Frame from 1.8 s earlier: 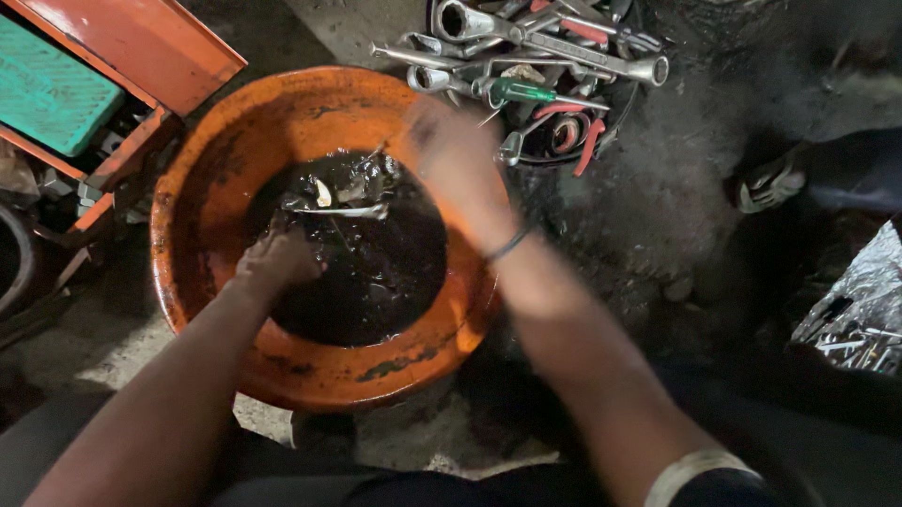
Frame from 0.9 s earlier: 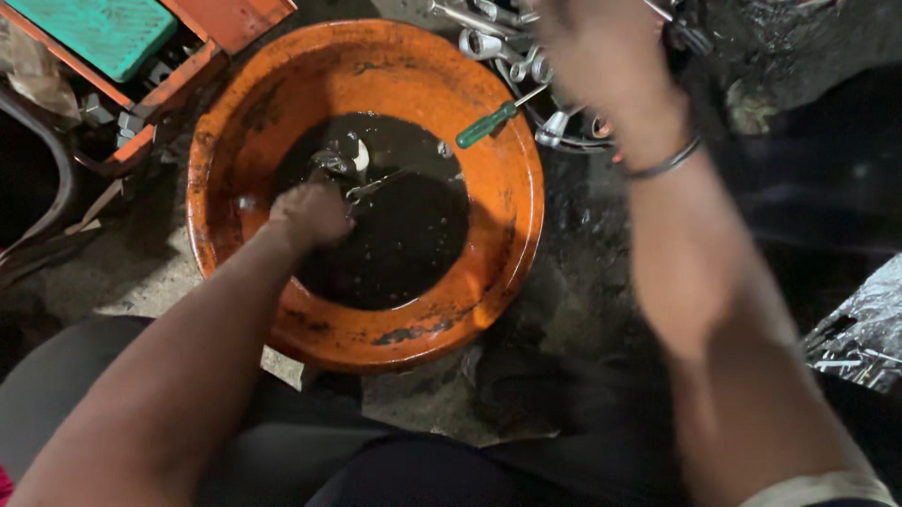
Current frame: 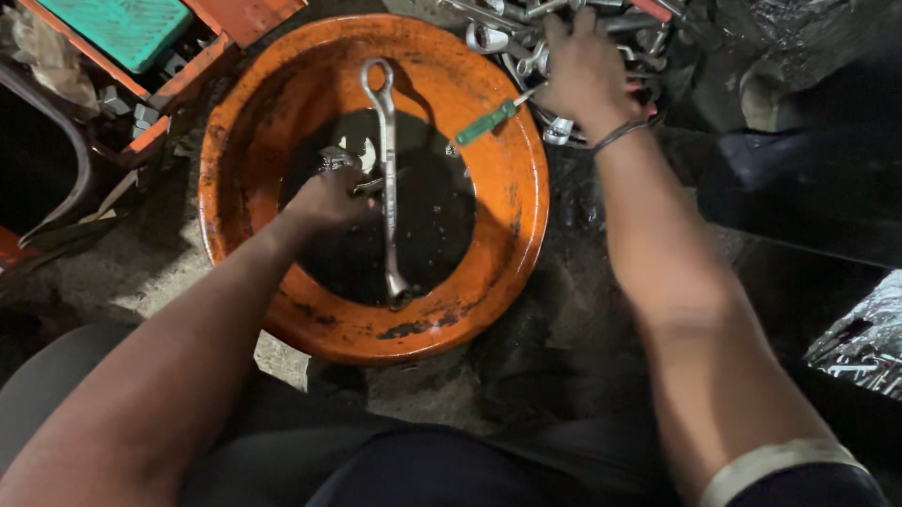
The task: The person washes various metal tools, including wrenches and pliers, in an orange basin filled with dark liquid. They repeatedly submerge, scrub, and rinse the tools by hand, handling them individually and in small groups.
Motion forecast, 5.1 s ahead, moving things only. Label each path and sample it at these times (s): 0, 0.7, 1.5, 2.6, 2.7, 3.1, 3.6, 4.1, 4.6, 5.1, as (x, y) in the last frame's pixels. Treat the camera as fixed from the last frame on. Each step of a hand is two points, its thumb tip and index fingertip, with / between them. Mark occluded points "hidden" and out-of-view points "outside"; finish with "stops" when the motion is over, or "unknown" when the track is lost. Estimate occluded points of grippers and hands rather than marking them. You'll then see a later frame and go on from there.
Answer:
small green-handled screwdriver: (490, 121) (485, 42) outside stops
crumpled beige scrap: (518, 13) (518, 13) (518, 13) (518, 13) (518, 13) (518, 13) (518, 13) (518, 13) (518, 13) (598, 28)
left hand: (370, 204)/(358, 184) (375, 207)/(360, 191) (363, 207)/(364, 193) (354, 210)/(345, 193) (355, 210)/(340, 188) (351, 204)/(344, 196) (357, 207)/(350, 200) (356, 196)/(342, 177) (376, 168)/(354, 141) (367, 200)/(353, 172)
right hand: (544, 91)/(547, 22) (523, 70)/(530, 22) (556, 26)/outside (535, 58)/outside (544, 52)/outside (559, 82)/(567, 8) (604, 51)/outside (638, 47)/outside (490, 110)/(484, 62) (603, 77)/(592, 15)

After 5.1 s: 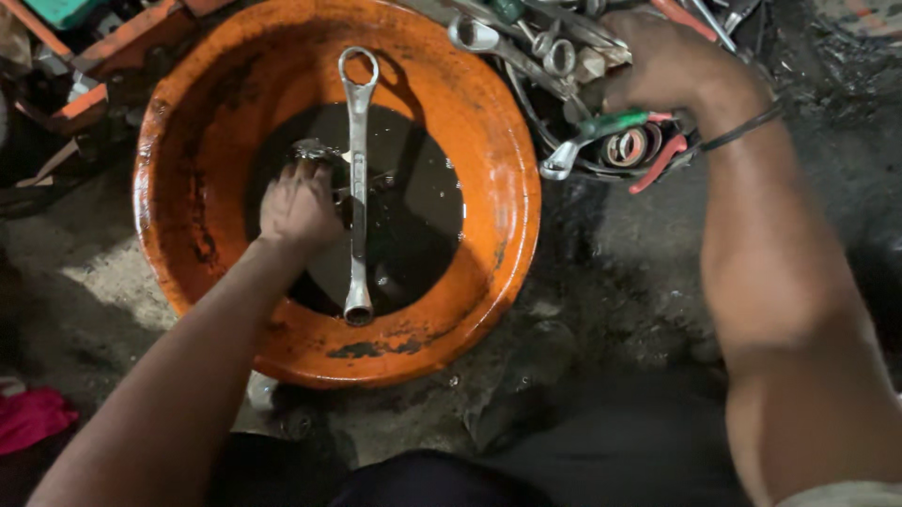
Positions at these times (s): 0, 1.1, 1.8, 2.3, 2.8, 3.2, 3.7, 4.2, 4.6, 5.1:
large green-handled screwdriver: (620, 123) (620, 123) (620, 123) (620, 123) (620, 123) hidden hidden hidden (623, 107) (630, 64)
red-handled pliers: (660, 152) (660, 152) (660, 152) (660, 152) (660, 152) (660, 152) (660, 152) (660, 152) (648, 131) (637, 109)
crumpled beige scrap: (598, 62) hidden (279, 103) (148, 257) stops
hammer: hidden hidden (615, 71) (615, 71) (708, 38) (777, 13) (754, 32) (746, 62) (739, 88) (739, 88)
slim ring wrench: (567, 155) (567, 155) (567, 155) (567, 155) (567, 155) (567, 155) (567, 155) (567, 155) (603, 139) (609, 83)
left hand: (337, 199)/(325, 166) (345, 171)/(328, 155) (285, 130)/(280, 103) (139, 222)/(134, 205) (313, 212)/(304, 198) (346, 216)/(325, 182) (355, 218)/(329, 196) (342, 205)/(318, 197) (330, 201)/(320, 188) (326, 203)/(320, 192)

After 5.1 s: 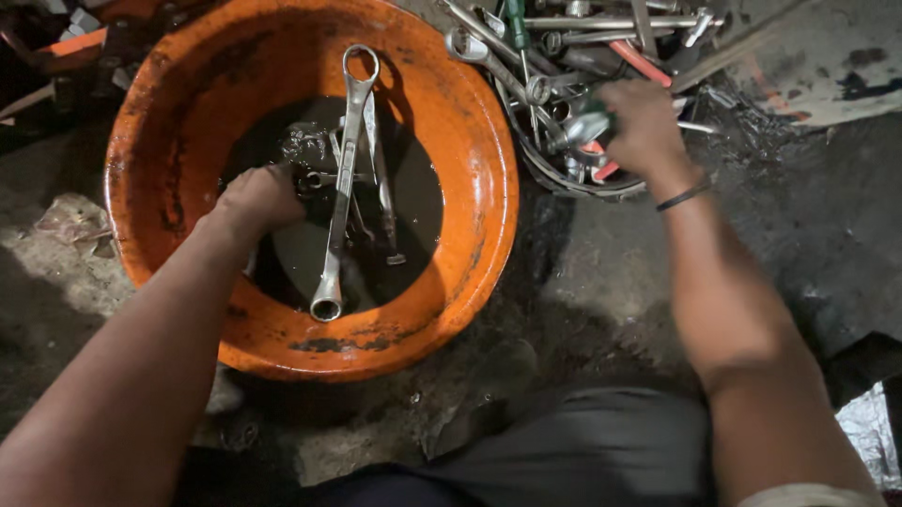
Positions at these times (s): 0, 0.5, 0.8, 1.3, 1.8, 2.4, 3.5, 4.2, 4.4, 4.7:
small green-handled screwdriver: (517, 28) (517, 28) (517, 28) (517, 28) (517, 28) outside hidden hidden hidden hidden
large green-handled screwdriver: (598, 118) (488, 134) (402, 146) (388, 165) stops
red-handled pliers: (600, 158) (472, 187) (368, 210) (402, 188) stops
slim ring wrench: (581, 130) (473, 161) (399, 183) (335, 213) stops
bunch of ring wrenches: hidden hidden hidden hidden (543, 96) (587, 55) (521, 124) (439, 200) stops
steel socket handle bars: hidden hidden hidden hidden hidden hidden hidden (609, 31) (605, 38) (599, 14)
left hand: (292, 199)/(286, 188) (289, 196)/(282, 186) (295, 192)/(279, 182) (298, 178)/(280, 175) (300, 185)/(281, 171) (287, 186)/(281, 176) (297, 175)/(286, 171) (267, 165)/(275, 151) (267, 166)/(273, 155) (272, 171)/(271, 156)

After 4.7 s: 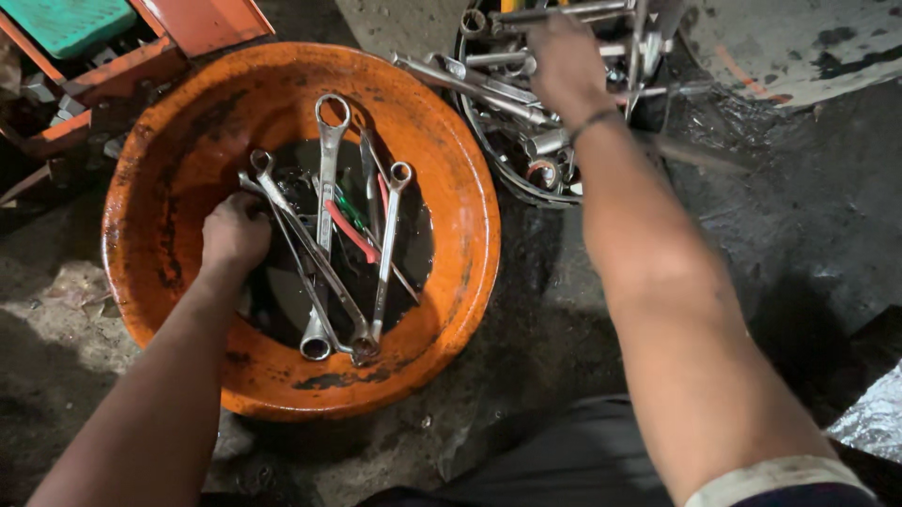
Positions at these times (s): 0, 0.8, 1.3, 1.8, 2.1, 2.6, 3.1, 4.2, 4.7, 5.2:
steel socket handle bars: (557, 17) (352, 213) (348, 209) (348, 209) (348, 209) hidden hidden hidden hidden hidden
bunch of steel spanners: hidden (532, 40) (524, 45) (515, 63) (336, 93) (329, 166) (294, 176) hidden hidden hidden
wet grey rag: hidden hidden hidden hidden hidden hidden hidden (307, 126) (427, 179) (431, 226)
left hand: (260, 211)/(257, 196) (263, 210)/(260, 204) (268, 214)/(258, 201) (275, 218)/(263, 206) (265, 210)/(266, 209) (270, 208)/(261, 209) (244, 207)/(247, 206) (277, 219)/(287, 211) (349, 246)/(346, 235) (290, 233)/(282, 210)
right hand: (544, 61)/(536, 31) (315, 185)/(334, 177) (552, 42)/(557, 37) (524, 61)/(516, 47) (386, 109)/(371, 71) (330, 176)/(346, 163) (309, 241)/(286, 194) (266, 182)/(259, 197) (386, 218)/(397, 211) (407, 248)/(406, 239)

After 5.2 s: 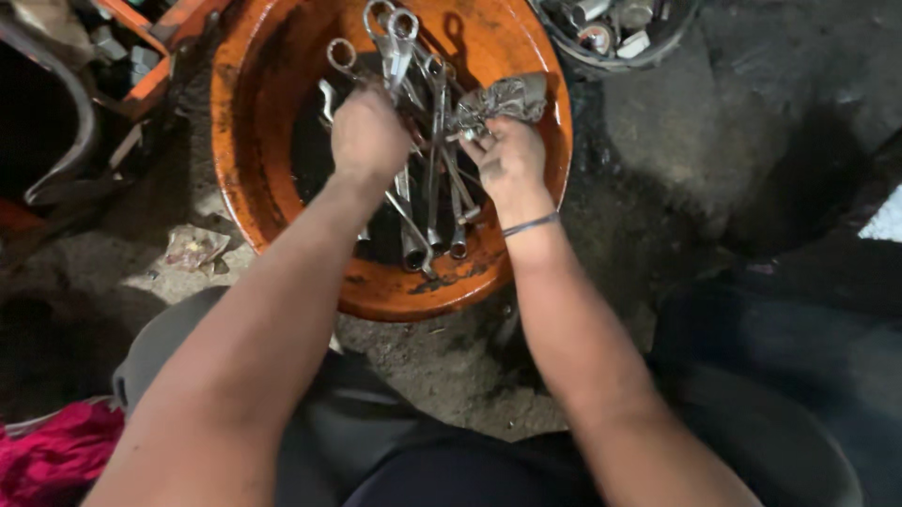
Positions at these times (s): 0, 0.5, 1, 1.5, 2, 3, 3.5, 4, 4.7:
wet grey rag: (503, 101) (498, 66) (463, 140) (484, 108) hidden hidden (472, 118) (489, 130) (468, 169)
small combination wrench: hidden hidden (376, 162) (399, 173) hidden hidden (403, 143) (398, 150) (425, 157)
left hand: (395, 116)/(383, 93) (423, 122)/(420, 103) (390, 131)/(399, 125) (408, 154)/(414, 119) (402, 101)/(425, 113) (399, 97)/(428, 109) (362, 65)/(426, 97) (404, 120)/(413, 126) (412, 174)/(412, 162)
right hand: (496, 118)/(493, 109) (490, 94)/(502, 73) (474, 142)/(467, 132) (477, 150)/(477, 135) (419, 112)/(428, 97) (427, 99)/(418, 82) (471, 150)/(468, 122) (476, 124)/(476, 109) (450, 157)/(439, 138)

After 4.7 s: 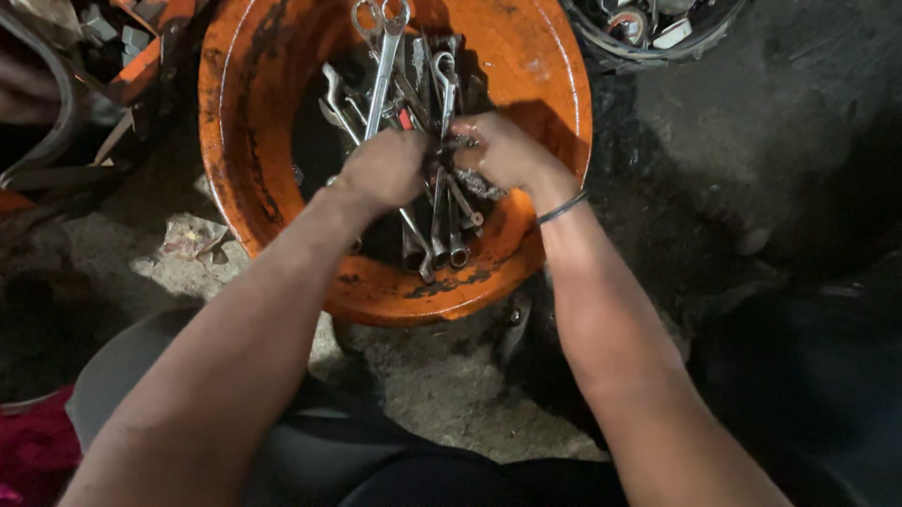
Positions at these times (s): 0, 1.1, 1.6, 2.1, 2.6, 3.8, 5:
wet grey rag: (476, 172) (499, 112) (410, 115) (415, 125) (457, 170) (463, 130) (456, 103)
small combination wrench: (431, 158) (399, 156) (393, 144) (387, 131) (380, 118) (441, 107) (445, 145)
left hand: (417, 176)/(418, 163) (407, 123)/(426, 113) (370, 82)/(417, 105) (392, 83)/(426, 89) (335, 41)/(378, 42) (391, 121)/(407, 112) (447, 151)/(430, 186)
right hand: (457, 159)/(447, 138) (482, 148)/(487, 127) (401, 129)/(413, 89) (409, 144)/(423, 104) (453, 168)/(460, 143) (470, 102)/(473, 87) (483, 60)/(470, 60)

